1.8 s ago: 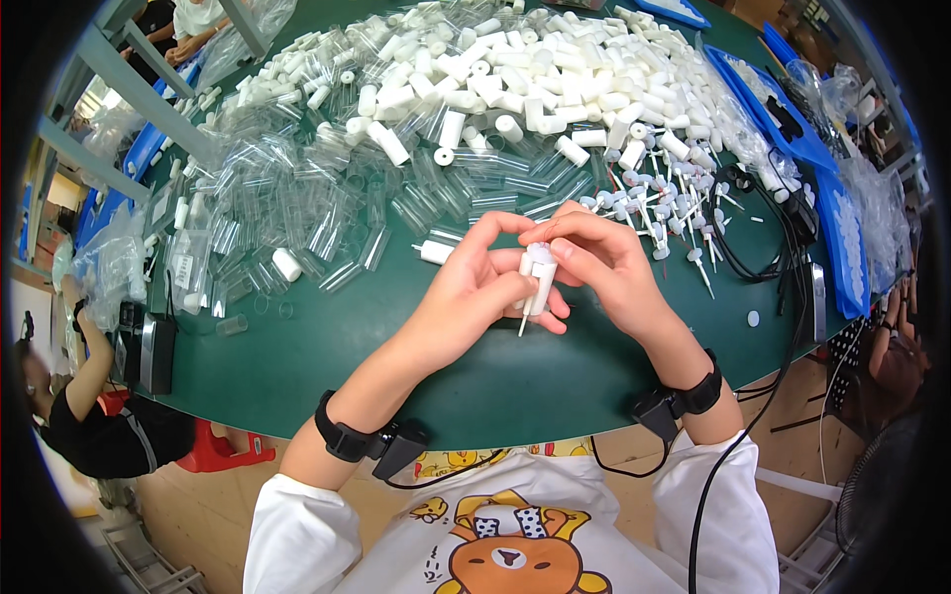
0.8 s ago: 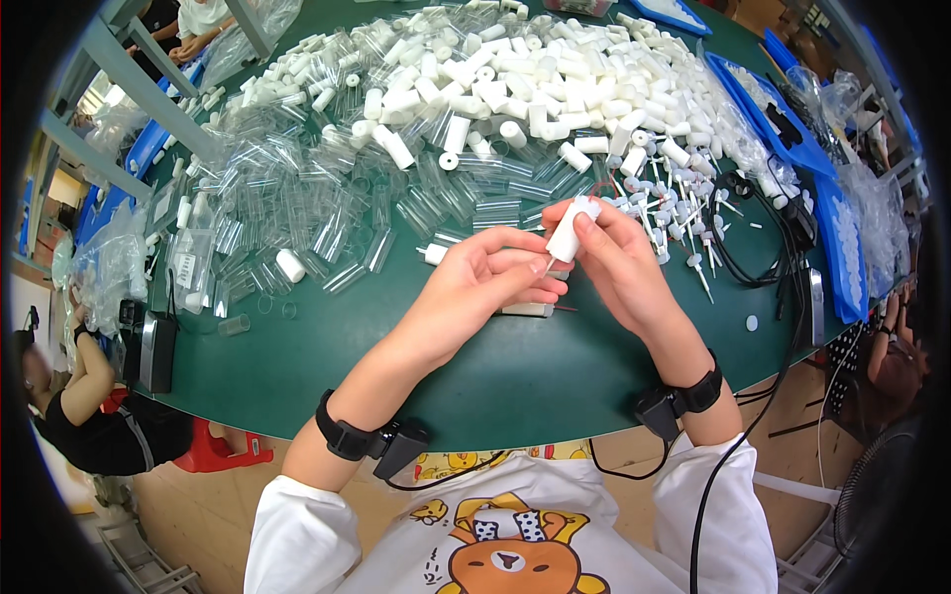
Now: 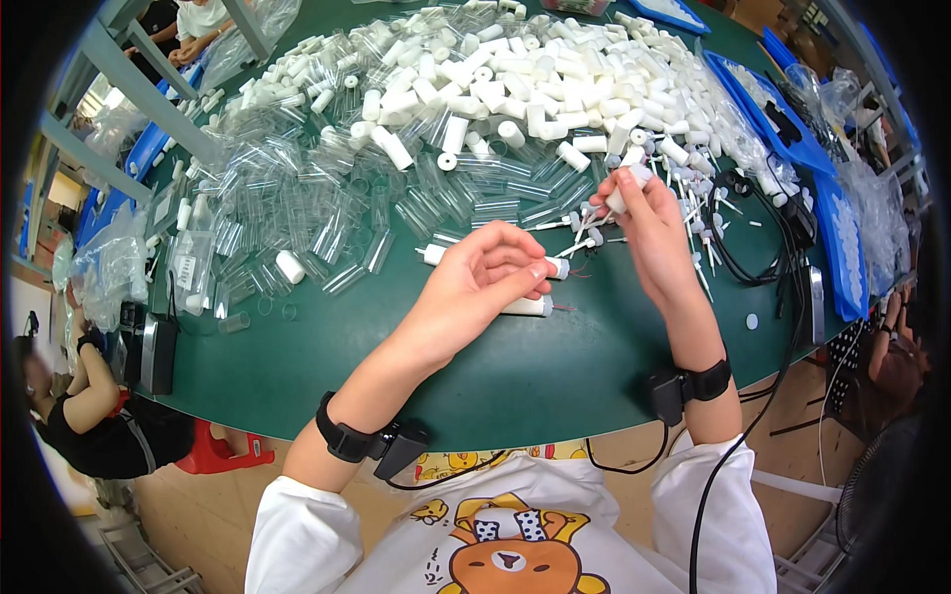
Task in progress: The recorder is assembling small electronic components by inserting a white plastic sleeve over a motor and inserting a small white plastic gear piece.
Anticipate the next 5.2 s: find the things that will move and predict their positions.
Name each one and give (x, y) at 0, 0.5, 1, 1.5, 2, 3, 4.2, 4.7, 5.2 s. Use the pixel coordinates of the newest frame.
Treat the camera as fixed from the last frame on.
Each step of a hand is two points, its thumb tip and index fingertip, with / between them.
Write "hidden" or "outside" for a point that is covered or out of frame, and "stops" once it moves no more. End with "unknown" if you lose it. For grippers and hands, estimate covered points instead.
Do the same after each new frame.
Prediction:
white cylindrical assembly with clear sleeve, cap and red wire: (627, 189) (564, 224) (557, 225) (541, 236) (559, 217) (607, 224) (544, 285) (544, 253) (533, 247)
left hand: (540, 268)/(539, 257) (528, 256)/(535, 257) (523, 254)/(531, 256) (521, 253)/(528, 253) (506, 238)/(516, 248) (513, 255)/(530, 235) (551, 326)/(546, 326) (534, 274)/(558, 270) (514, 232)/(558, 250)
right hand: (623, 173)/(605, 181) (557, 237)/(546, 206) (551, 239)/(545, 207) (538, 249)/(530, 221) (549, 230)/(543, 209) (600, 230)/(575, 202) (530, 303)/(521, 286) (540, 272)/(527, 235) (570, 241)/(560, 202)

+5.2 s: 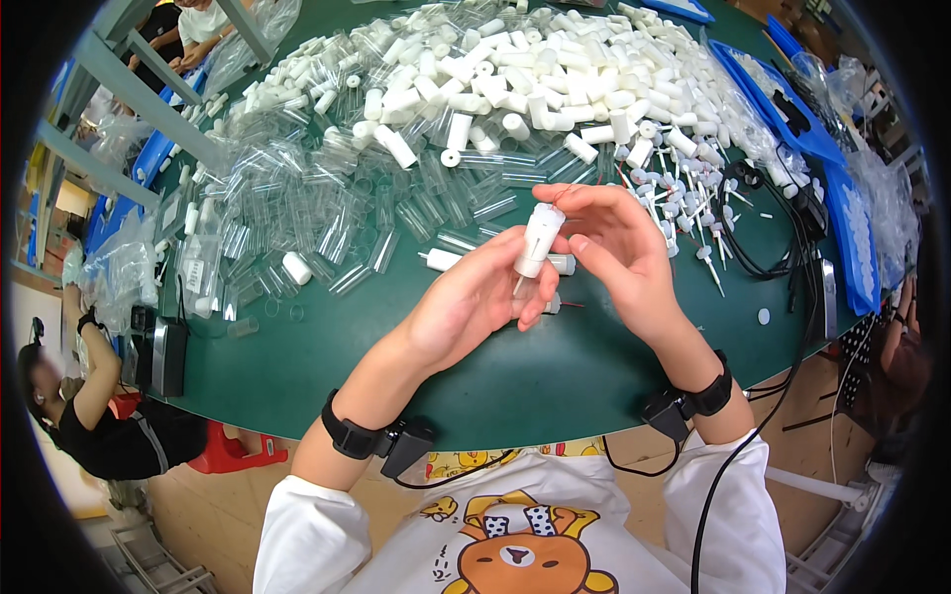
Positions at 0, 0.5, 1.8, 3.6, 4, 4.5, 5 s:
white cylindrical assembly with clear sleeve, cap and red wire: (538, 244) (531, 248) (522, 280) (506, 265) (504, 276) (485, 268) (506, 289)
left hand: (518, 229)/(564, 247) (515, 231)/(560, 245) (527, 247)/(560, 264) (496, 215)/(529, 235) (510, 229)/(535, 245) (501, 224)/(518, 248) (524, 246)/(533, 278)
right hand: (576, 237)/(564, 198) (554, 253)/(542, 209) (547, 278)/(543, 262) (565, 235)/(555, 226) (563, 237)/(553, 228) (560, 240)/(549, 234) (548, 256)/(534, 234)

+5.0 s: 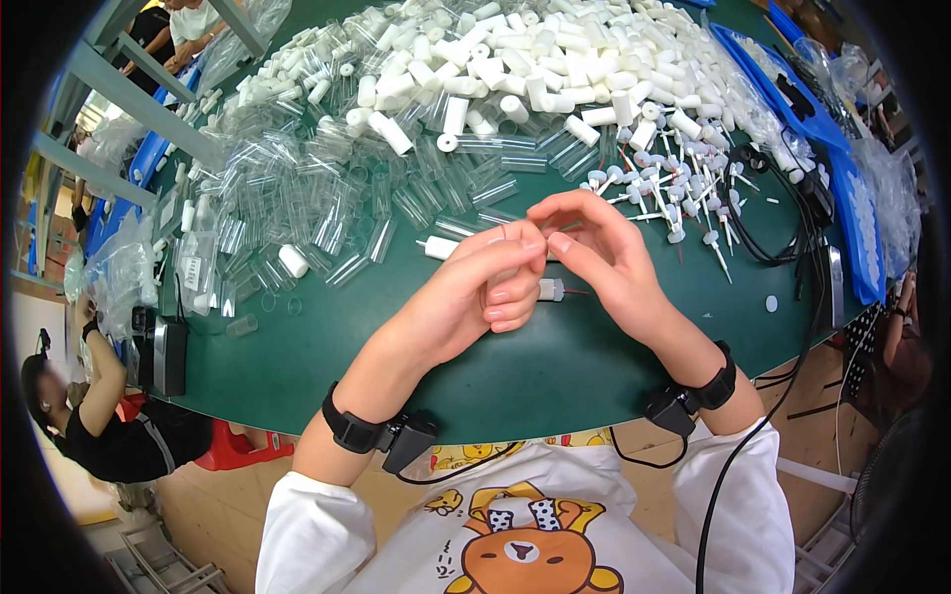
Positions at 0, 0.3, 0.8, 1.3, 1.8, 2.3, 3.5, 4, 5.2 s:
white cylindrical assembly with clear sleeve, cap and red wire: (506, 277) (520, 290) (518, 281) (515, 284) (508, 279) (505, 282) (505, 269) (512, 268) (482, 275)
left hand: (523, 231)/(533, 265) (515, 217)/(557, 278) (509, 230)/(553, 261) (528, 243)/(557, 263) (525, 242)/(535, 270) (520, 243)/(522, 272) (512, 225)/(523, 246) (515, 213)/(535, 245) (500, 244)/(502, 223)
right hand: (549, 242)/(535, 219) (539, 266)/(518, 239) (542, 254)/(512, 243) (541, 260)/(515, 241) (576, 206)/(549, 194) (561, 222)/(540, 217) stops

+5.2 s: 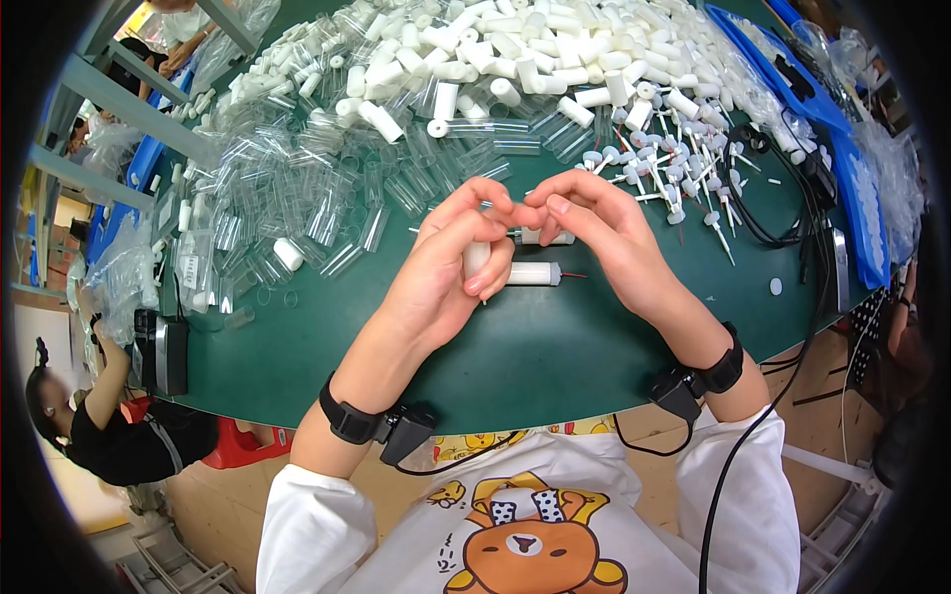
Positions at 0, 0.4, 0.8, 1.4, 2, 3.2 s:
white cylindrical assembly with clear sleeve, cap and red wire: (477, 260) (487, 245) (537, 255) (549, 466) (520, 459) (523, 443)
left hand: (495, 228)/(495, 207) (480, 197)/(511, 218) (553, 258)/(587, 232) (558, 479)/(579, 462) (519, 457)/(543, 462) (529, 450)/(537, 458)
right hand: (552, 205)/(536, 204) (556, 206)/(538, 203) (597, 190)/(562, 200) (561, 438)/(547, 434) (541, 474)/(530, 451) (499, 466)/(502, 430)

